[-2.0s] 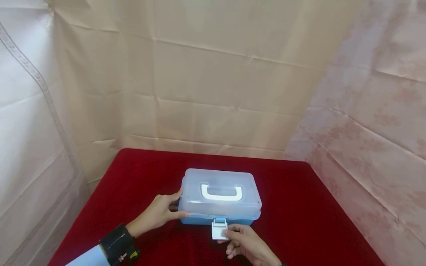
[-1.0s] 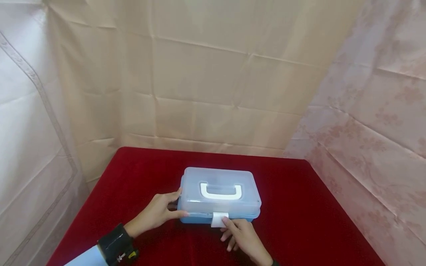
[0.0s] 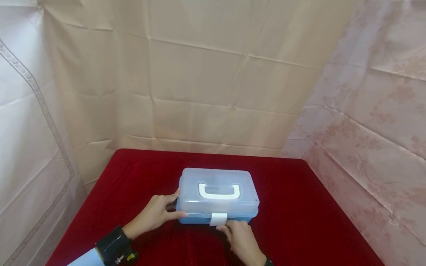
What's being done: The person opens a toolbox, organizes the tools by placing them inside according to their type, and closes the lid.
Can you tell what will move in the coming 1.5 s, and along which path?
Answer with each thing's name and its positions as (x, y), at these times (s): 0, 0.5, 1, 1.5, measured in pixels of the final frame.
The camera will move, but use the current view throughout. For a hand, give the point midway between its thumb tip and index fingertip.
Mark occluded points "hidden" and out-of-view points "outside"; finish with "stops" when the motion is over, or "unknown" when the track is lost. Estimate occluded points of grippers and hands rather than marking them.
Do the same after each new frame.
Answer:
right hand: (220, 231) (255, 213) (246, 204) unknown

